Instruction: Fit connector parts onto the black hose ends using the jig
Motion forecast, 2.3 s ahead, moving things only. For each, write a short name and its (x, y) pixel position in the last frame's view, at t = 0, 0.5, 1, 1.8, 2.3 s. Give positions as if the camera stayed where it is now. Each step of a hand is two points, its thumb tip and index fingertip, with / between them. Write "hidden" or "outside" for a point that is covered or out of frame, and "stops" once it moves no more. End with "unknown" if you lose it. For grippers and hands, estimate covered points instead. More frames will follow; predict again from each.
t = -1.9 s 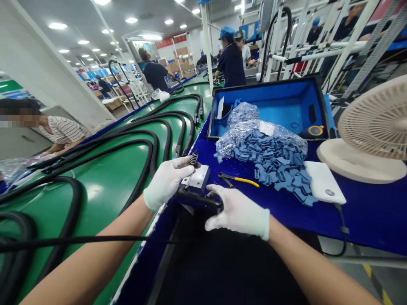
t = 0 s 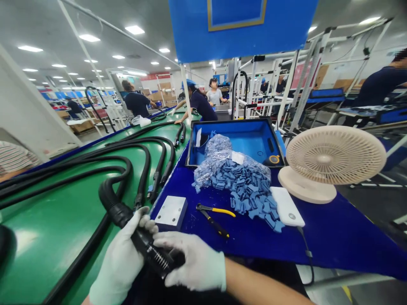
black hose with ribbed handle end: (137, 233) (135, 197) (133, 177) (141, 179) (144, 179)
small black connector with metal ribs: (162, 262) (157, 235) (153, 215) (155, 217) (156, 218)
small blue plastic clip: hidden hidden (214, 183) (215, 182) (183, 204)
left hand: (146, 214)/(147, 210) (152, 194)/(151, 195) (155, 181)/(153, 179) unknown
right hand: (160, 294)/(154, 247) (220, 187)/(217, 187) (214, 186)/(214, 182) (211, 186)/(210, 184) (183, 208)/(183, 210)

